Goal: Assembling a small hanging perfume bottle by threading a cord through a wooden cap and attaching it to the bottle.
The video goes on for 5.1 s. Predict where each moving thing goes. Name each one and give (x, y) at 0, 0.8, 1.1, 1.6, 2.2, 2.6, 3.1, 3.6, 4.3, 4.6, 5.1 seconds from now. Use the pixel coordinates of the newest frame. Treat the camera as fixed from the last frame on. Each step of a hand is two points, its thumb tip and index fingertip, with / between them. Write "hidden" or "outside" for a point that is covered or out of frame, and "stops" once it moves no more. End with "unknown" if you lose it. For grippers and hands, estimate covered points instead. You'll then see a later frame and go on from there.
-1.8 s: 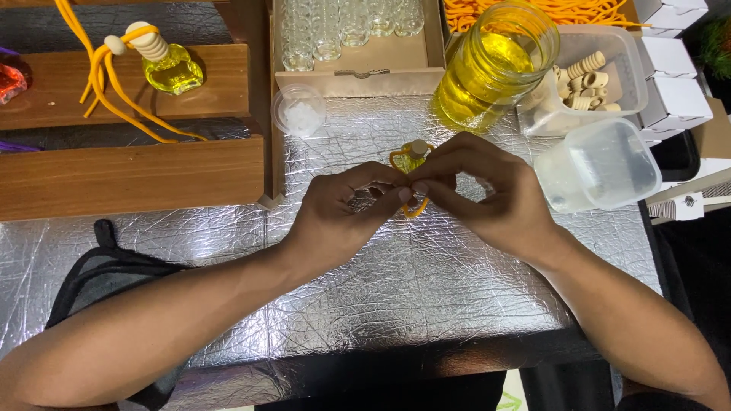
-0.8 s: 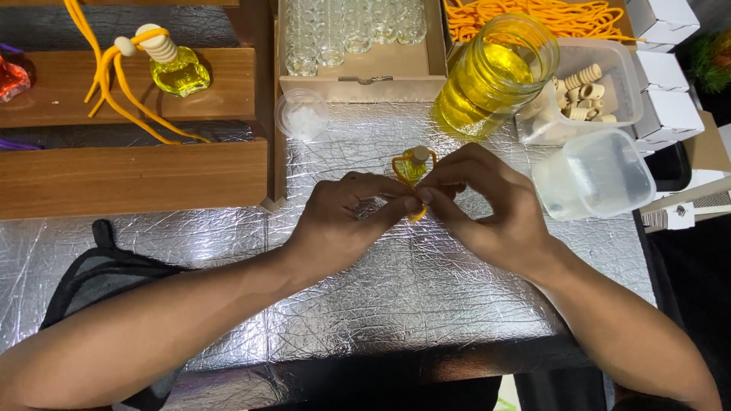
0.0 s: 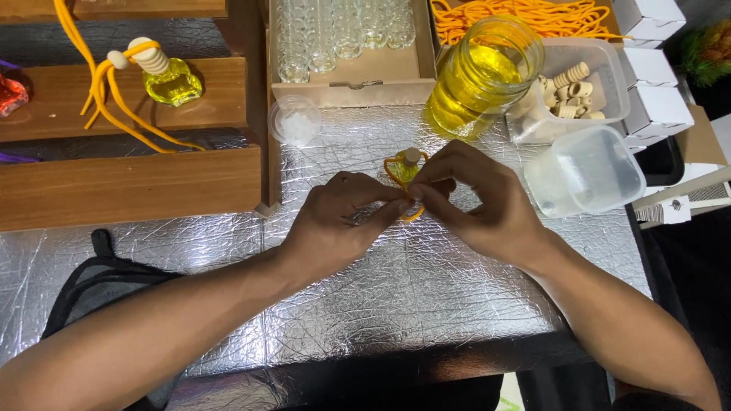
left hand: (402, 206)/(409, 200) (401, 207)/(405, 199) (397, 198)/(406, 193) (399, 199)/(406, 196) (400, 204)/(406, 200) (402, 206)/(407, 202) (402, 206)/(408, 204) (402, 203)/(407, 199) (401, 197)/(407, 194) (400, 191)/(408, 190) (405, 200)/(407, 202)
right hand: (417, 189)/(413, 186) (578, 91)/(566, 88) (552, 117)/(522, 118) (578, 77)/(561, 60) (564, 102)/(549, 122) (555, 106)/(528, 119) (545, 88)/(520, 106) (552, 109)/(534, 115) (434, 169)/(415, 155) (431, 171)/(413, 156) (420, 184)/(405, 171)

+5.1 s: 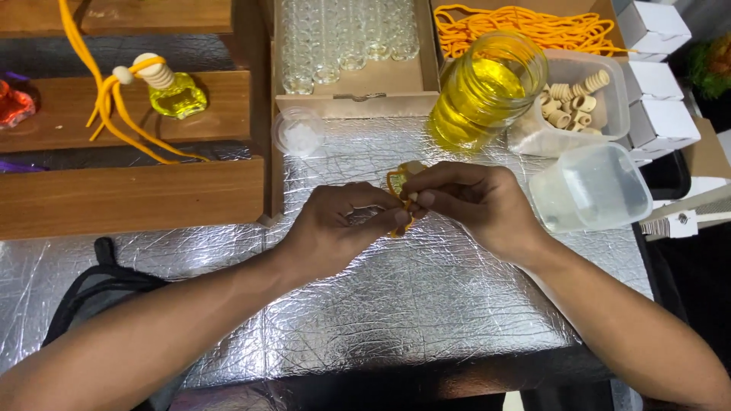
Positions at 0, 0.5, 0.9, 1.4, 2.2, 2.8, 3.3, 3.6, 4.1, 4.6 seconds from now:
small yellow perfume bottle with wooden cap: (403, 179) (403, 179) (403, 179) (403, 179) (401, 177) (406, 177) (391, 186) stops
orange cord: (402, 228) (394, 225) (397, 223) (411, 222) (498, 200) (435, 242) (453, 200) (455, 196) (458, 192) (454, 190)
small round wooden bead: (413, 196) (405, 206) (406, 205) (418, 204) hidden hidden (435, 188) (430, 191) (423, 183) (410, 185)
left hand: (406, 216)/(409, 217) (396, 206)/(403, 210) (397, 206)/(406, 207) (407, 216)/(416, 205) (411, 203)/(420, 185) (405, 198)/(420, 181) (397, 195)/(403, 173) (394, 191)/(401, 174) (390, 186)/(397, 169) (390, 192)/(395, 176)
right hand: (422, 198)/(407, 185) (414, 210)/(406, 191) (417, 201)/(411, 192) (431, 199)/(426, 195) (629, 199)/(609, 208) (419, 204)/(429, 189) (446, 196)/(433, 182) (441, 200)/(435, 186) (430, 196)/(431, 182) (420, 191)/(419, 178)

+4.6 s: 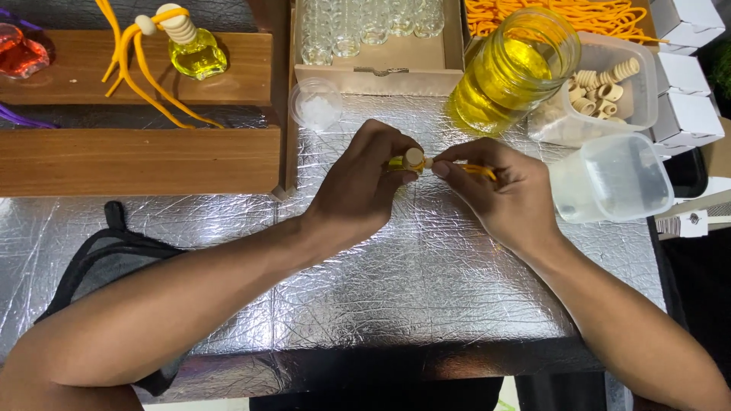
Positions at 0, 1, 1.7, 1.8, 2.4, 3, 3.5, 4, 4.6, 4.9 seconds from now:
small yellow perfume bottle with wooden cap: (403, 162) (412, 172) (408, 176) (409, 177) (413, 179) (420, 181) (451, 149) (436, 146) (423, 167) (422, 163)
orange cord: (475, 170) (484, 242) (482, 252) (488, 249) (498, 254) (470, 224) (404, 188) (377, 131) (363, 150) (369, 151)
small round wooden bead: (429, 163) (439, 177) (430, 180) (430, 182) (434, 182) (430, 188) (437, 135) (425, 128) (411, 160) (412, 154)
left hand: (408, 169)/(415, 153) (413, 179)/(424, 166) (409, 178)/(423, 167) (409, 179)/(424, 170) (410, 186)/(426, 173) (421, 187)/(438, 165) (397, 138)/(419, 125) (394, 143)/(400, 92) (401, 159)/(405, 162) (407, 151)/(408, 154)
right hand: (439, 169)/(440, 156) (449, 180)/(435, 181) (441, 183)/(425, 184) (442, 185)/(428, 190) (448, 186)/(438, 194) (458, 165)/(423, 176) (456, 165)/(444, 138) (443, 171)/(440, 147) (432, 179)/(430, 152) (432, 178)/(430, 150)

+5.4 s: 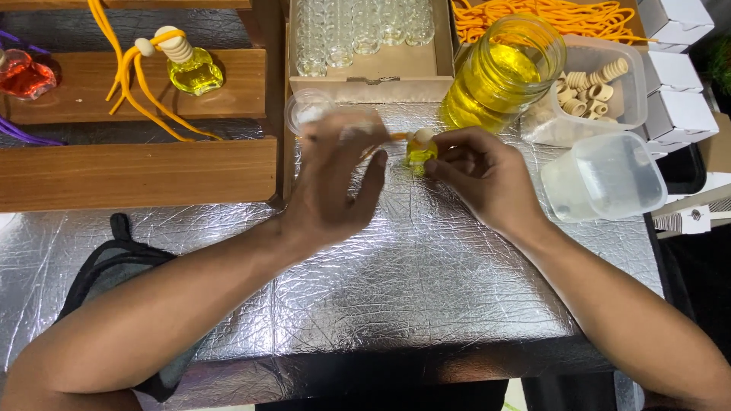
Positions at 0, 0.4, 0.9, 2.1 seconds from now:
small yellow perfume bottle with wooden cap: (421, 153) (418, 153) (403, 141) (403, 141)
orange cord: (383, 138) (346, 151) (348, 141) (348, 141)
small round wooden bead: (411, 137) (411, 144) (395, 126) (395, 126)
left hand: (378, 160)/(401, 152) (390, 189)/(405, 185) (389, 189)/(391, 187) (388, 191)/(391, 185)
right hand: (432, 174)/(432, 147) (431, 168)/(437, 143) (425, 162)/(422, 142) (423, 163)/(418, 135)

